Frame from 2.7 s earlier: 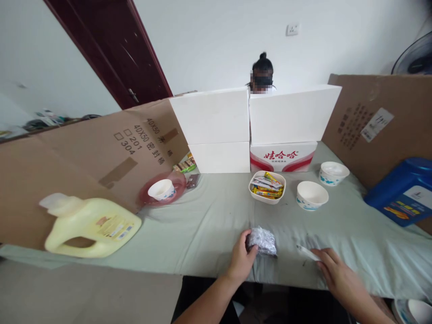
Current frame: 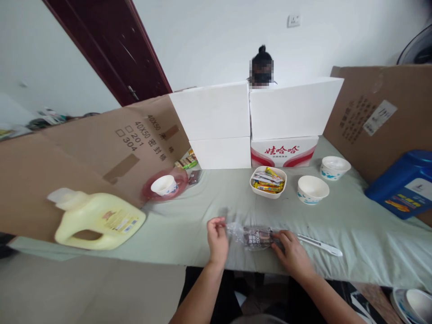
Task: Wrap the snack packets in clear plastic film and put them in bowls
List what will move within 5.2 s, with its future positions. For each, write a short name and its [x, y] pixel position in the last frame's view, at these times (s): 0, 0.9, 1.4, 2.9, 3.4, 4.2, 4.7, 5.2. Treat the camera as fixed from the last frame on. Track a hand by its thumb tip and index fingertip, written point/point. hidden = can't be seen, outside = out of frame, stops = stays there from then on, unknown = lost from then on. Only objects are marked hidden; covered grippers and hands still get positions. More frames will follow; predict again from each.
clear plastic film: [242, 233] [246, 217] [251, 225] [262, 248] [261, 249] [255, 253] [256, 258] [251, 244]
dark brown snack packets: [259, 238] [261, 237] [256, 238] [265, 225] [262, 174] [270, 175] stops
left hand: [218, 225]/[220, 222] [249, 230]/[255, 226] [249, 234]/[248, 227] [257, 249]/[254, 226] [257, 251]/[255, 230] [226, 298]/[235, 268] [219, 259]/[225, 255] [220, 231]/[220, 231]
right hand: [275, 243]/[272, 238] [267, 226]/[260, 222] [261, 241]/[260, 229] [272, 230]/[263, 214] [259, 182]/[257, 176] [306, 318]/[280, 270] [290, 275]/[282, 273] [283, 241]/[282, 236]

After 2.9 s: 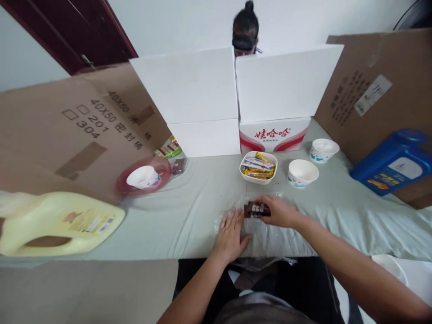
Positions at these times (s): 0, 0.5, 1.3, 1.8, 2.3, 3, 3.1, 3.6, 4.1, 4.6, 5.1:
clear plastic film: [253, 234] [252, 234] [246, 239] [248, 244] [242, 230] [243, 229] [242, 230] [243, 232] [234, 231] [238, 231] [242, 232]
dark brown snack packets: [256, 211] [252, 160] [260, 160] stops
left hand: [248, 235]/[245, 213] [248, 236]/[246, 217] [218, 284]/[226, 256] [209, 249]/[216, 245] [209, 221]/[209, 220] [216, 220]/[210, 211] [214, 220]/[208, 213] [213, 220]/[213, 216] [213, 220]/[212, 212] [234, 235]/[234, 216] [218, 255]/[221, 241]
right hand: [263, 217]/[253, 201] [249, 169]/[247, 162] [294, 292]/[271, 253] [280, 257]/[273, 256] [274, 225]/[272, 220] [271, 229]/[267, 223] [272, 229]/[268, 223] [275, 232]/[269, 225] [239, 235]/[235, 224] [244, 234]/[244, 213] [273, 252]/[265, 244]

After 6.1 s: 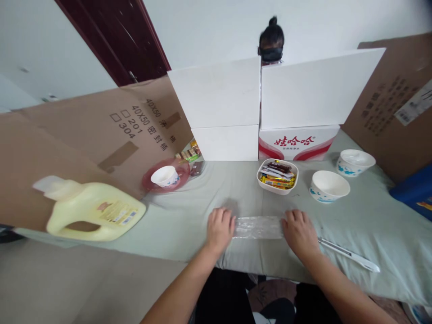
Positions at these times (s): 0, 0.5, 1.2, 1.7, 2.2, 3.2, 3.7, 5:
clear plastic film: [259, 228] [259, 226] [249, 227] [248, 227] [246, 224] [260, 233] stops
left hand: [233, 217]/[232, 214] [244, 234]/[241, 214] [293, 266]/[275, 227] [252, 227]/[252, 226] [236, 219]/[233, 202] [263, 266]/[265, 251] [263, 267]/[255, 240] [258, 256]/[262, 255]
right hand: [284, 219]/[285, 219] [278, 231]/[277, 216] [277, 231]/[276, 234] [263, 236]/[258, 220] [258, 227]/[250, 218] [274, 266]/[265, 242] [275, 268]/[266, 242] [274, 272]/[266, 252]

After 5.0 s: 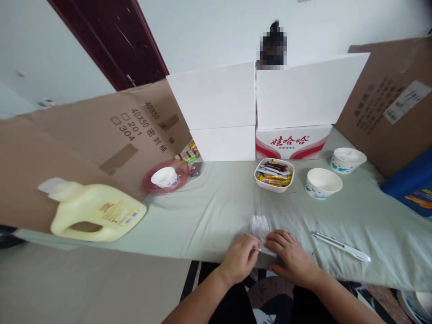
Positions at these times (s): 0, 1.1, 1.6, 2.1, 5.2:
clear plastic film: [260, 231] [265, 232] [322, 180] [352, 155] [341, 152]
clear plastic film: [195, 169] [195, 169] [195, 169] [195, 169] [269, 230]
dark brown snack packets: [194, 170] [194, 170] [194, 170] [194, 170] [267, 229]
left hand: [256, 250]/[260, 250] [259, 222]/[259, 221] [257, 219]/[255, 216] [259, 220]/[259, 220] [258, 214]/[259, 219]
right hand: [271, 265]/[264, 247] [269, 228]/[266, 220] [329, 175]/[329, 171] [363, 149]/[368, 150] [285, 251]/[283, 248]

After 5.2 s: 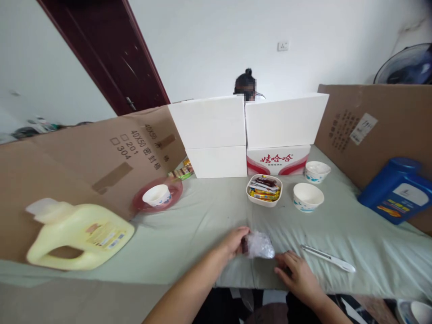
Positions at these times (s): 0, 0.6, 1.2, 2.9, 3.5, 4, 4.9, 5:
white utility knife: [329, 259] [333, 261] [265, 244] [320, 254] stops
clear plastic film: [260, 245] [264, 246] [263, 249] [251, 260] [259, 246] [252, 257] [248, 250] [248, 252]
dark brown snack packets: [259, 245] [263, 247] [263, 251] [259, 248] [265, 246] [261, 233] [267, 194] [269, 195]
left hand: [250, 230]/[251, 235] [256, 261]/[261, 255] [257, 265]/[262, 253] [253, 288]/[258, 291] [253, 254]/[264, 239] [251, 237]/[256, 226] [265, 197]/[268, 188] [266, 199]/[268, 185]
right hand: [277, 267]/[275, 264] [302, 261]/[300, 255] [281, 250]/[268, 242] [271, 276]/[267, 279] [274, 260]/[270, 236] [271, 257]/[271, 233] [271, 258]/[269, 237] [271, 257]/[269, 238]

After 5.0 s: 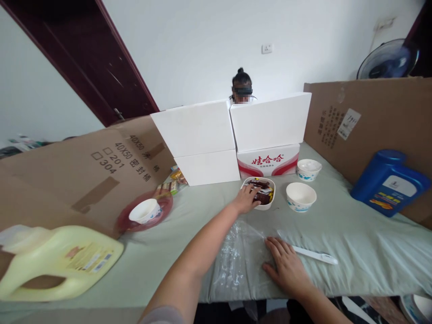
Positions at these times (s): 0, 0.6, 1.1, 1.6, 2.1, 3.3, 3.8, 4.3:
clear plastic film: [241, 261] [248, 255] [247, 266] [246, 269] [247, 257] [254, 270] [245, 255] [244, 248]
left hand: [259, 201]/[260, 187] [233, 318]/[242, 273] [218, 277]/[224, 281] [225, 263]/[227, 265] [220, 251]/[221, 255] [217, 291]/[226, 269] [213, 262]/[212, 238] [217, 256]/[214, 231]
right hand: [266, 263]/[264, 242] [268, 280]/[262, 253] [286, 284]/[280, 287] [287, 303]/[280, 308] [274, 255]/[277, 261] [289, 279]/[286, 283] [277, 242]/[276, 245] [277, 243]/[273, 236]

